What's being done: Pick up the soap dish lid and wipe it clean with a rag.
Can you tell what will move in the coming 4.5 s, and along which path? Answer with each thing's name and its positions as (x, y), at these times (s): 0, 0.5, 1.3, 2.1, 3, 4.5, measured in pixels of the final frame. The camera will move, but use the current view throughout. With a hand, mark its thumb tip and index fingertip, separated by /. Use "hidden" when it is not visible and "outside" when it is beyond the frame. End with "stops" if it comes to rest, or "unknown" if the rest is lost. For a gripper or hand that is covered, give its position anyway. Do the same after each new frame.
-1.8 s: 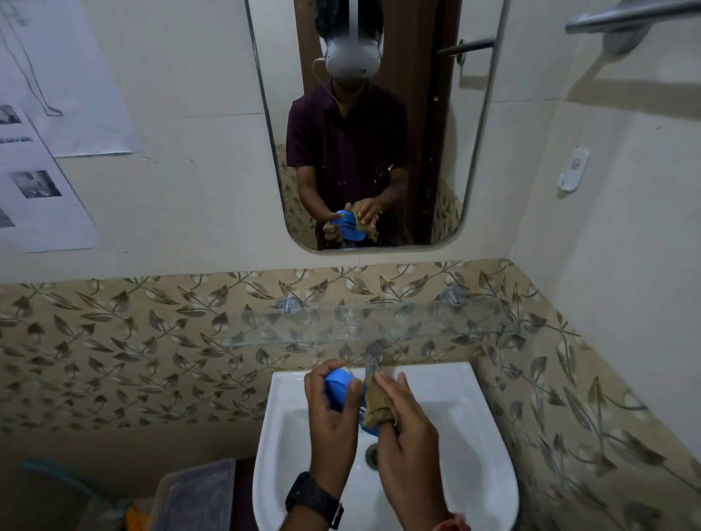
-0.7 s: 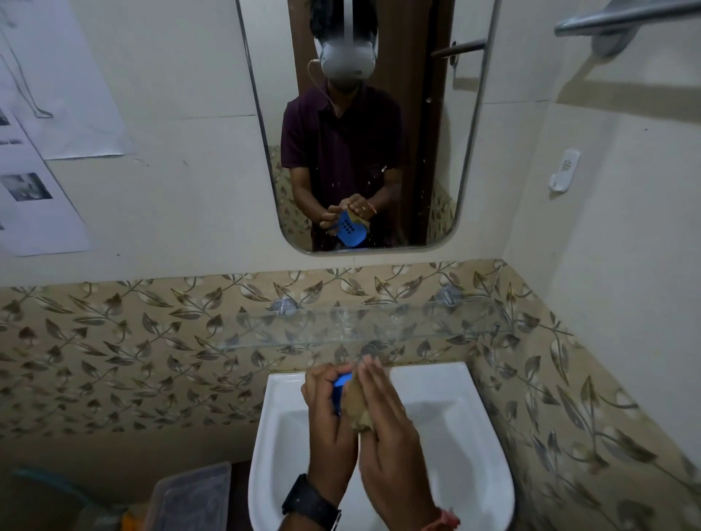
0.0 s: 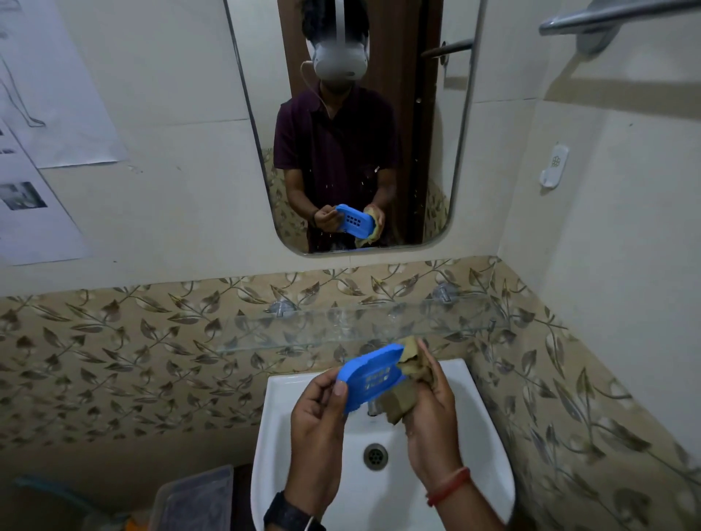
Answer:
blue perforated soap dish base: (371, 377) (333, 361) (332, 377) (354, 374) (370, 382) (365, 389)
olive-brown rag: (402, 386) (368, 443) (353, 395) (360, 410) (354, 423) (411, 405)
left hand: (344, 380)/(347, 371) (320, 380)/(330, 379) (296, 384)/(321, 365) (312, 379)/(340, 366) (331, 380)/(361, 375) (328, 395)/(352, 379)
right hand: (408, 377)/(412, 346) (370, 428)/(355, 411) (378, 414)/(335, 372) (374, 408)/(344, 362) (368, 432)/(339, 401) (399, 385)/(408, 367)

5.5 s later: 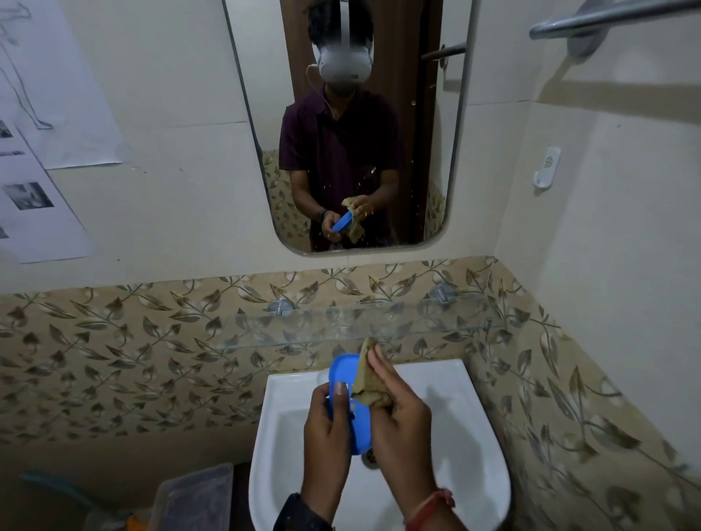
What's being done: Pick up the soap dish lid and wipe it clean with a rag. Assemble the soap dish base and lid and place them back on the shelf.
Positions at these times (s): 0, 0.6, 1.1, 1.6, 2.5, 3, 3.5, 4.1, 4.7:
blue perforated soap dish base: (349, 403) (325, 421) (322, 417) (311, 413) (318, 420) (313, 444) (313, 429) (313, 415) (269, 431)
olive-brown rag: (369, 380) (349, 450) (336, 416) (394, 399) (343, 418) (416, 456) (435, 417) (451, 382) (451, 382)
left hand: (343, 385)/(355, 390) (297, 379)/(343, 376) (307, 374)/(348, 381) (279, 367)/(323, 362) (304, 384)/(325, 370) (308, 392)/(317, 397) unknown
right hand: (375, 402)/(369, 350) (369, 458)/(324, 432) (338, 443)/(302, 401) (384, 396)/(375, 380) (323, 436)/(318, 414) (414, 427)/(407, 426) unknown

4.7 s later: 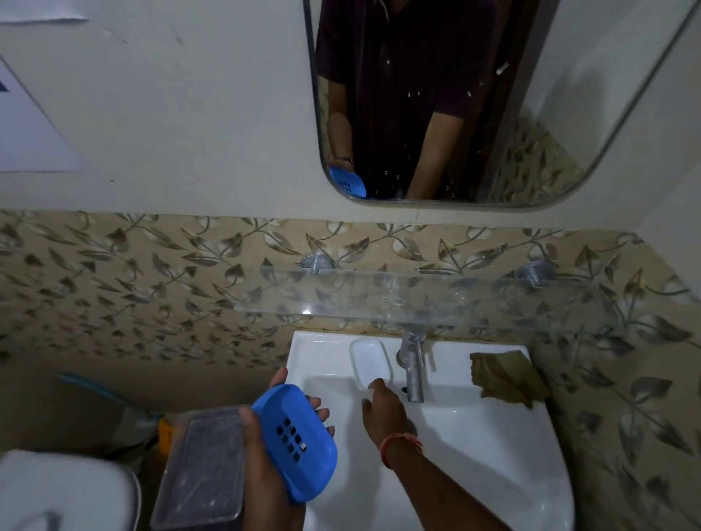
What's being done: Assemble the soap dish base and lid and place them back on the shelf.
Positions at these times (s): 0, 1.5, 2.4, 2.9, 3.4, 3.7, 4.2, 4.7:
blue perforated soap dish base: (296, 440) (401, 476) (421, 478) (392, 443) (425, 424) (435, 424) (417, 380) (447, 374)
white soap dish lid with blue print: (370, 362) outside outside (449, 469) (468, 443) (479, 490) (447, 419) (452, 343)
left hand: (296, 369)/(300, 357) (405, 466)/(411, 406) (393, 437)/(437, 464) (420, 468)/(399, 428) (468, 502)/(440, 439) (450, 483)/(421, 403) (396, 413)/(393, 385) (428, 368)/(407, 335)
right hand: (365, 397)/(369, 387) outside/(437, 457) (426, 521)/(438, 459) (492, 437)/(476, 438) (467, 424)/(483, 384) (452, 476)/(453, 385) (482, 435)/(504, 392) (484, 371)/(494, 346)

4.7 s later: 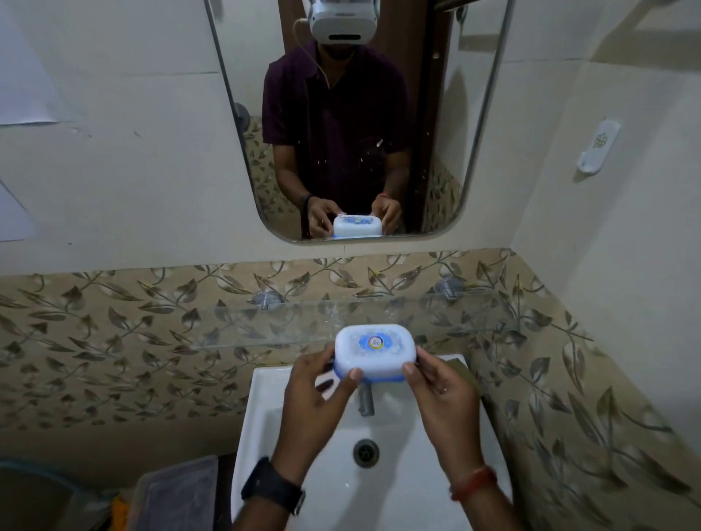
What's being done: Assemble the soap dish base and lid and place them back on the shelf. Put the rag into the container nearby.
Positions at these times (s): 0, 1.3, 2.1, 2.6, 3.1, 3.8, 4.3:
blue perforated soap dish base: (375, 376) (366, 316) (366, 316) (366, 316) (366, 316) hidden hidden
olive-brown rag: (461, 372) (443, 375) (435, 384) outside outside (156, 497) (169, 491)
white soap dish lid with blue print: (375, 348) (364, 297) (364, 297) (364, 297) (364, 297) hidden hidden
left hand: (355, 371)/(339, 347) (377, 447)/(387, 432) (386, 486)/(402, 474) outside/(358, 476) outside unknown
right hand: (403, 368)/(410, 347) (457, 390)/(456, 380) (447, 391)/(447, 383) (371, 510)/(372, 493) outside (172, 503)/(168, 483) (181, 505)/(180, 477)

